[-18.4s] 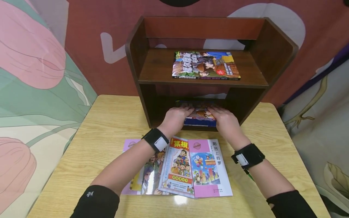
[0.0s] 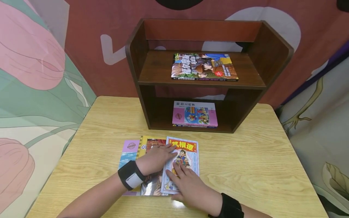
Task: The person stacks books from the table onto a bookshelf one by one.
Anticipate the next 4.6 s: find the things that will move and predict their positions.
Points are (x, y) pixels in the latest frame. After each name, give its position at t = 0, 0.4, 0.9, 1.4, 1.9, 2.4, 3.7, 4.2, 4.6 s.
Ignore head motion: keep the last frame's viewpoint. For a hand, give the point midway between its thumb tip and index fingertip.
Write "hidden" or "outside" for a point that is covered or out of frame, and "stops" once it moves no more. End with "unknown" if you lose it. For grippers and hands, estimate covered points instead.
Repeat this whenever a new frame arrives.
pale blue book with red and yellow title: (182, 166) (186, 162) (186, 158) (187, 157) (189, 154) (190, 153) (188, 150) (192, 133) (200, 117)
left hand: (172, 159) (173, 160) (174, 168) (175, 169) (178, 162) (177, 159) (177, 152) (180, 138) (184, 124)
right hand: (170, 184) (178, 178) (187, 176) (190, 175) (192, 168) (198, 162) (207, 154) (211, 137) (221, 123)

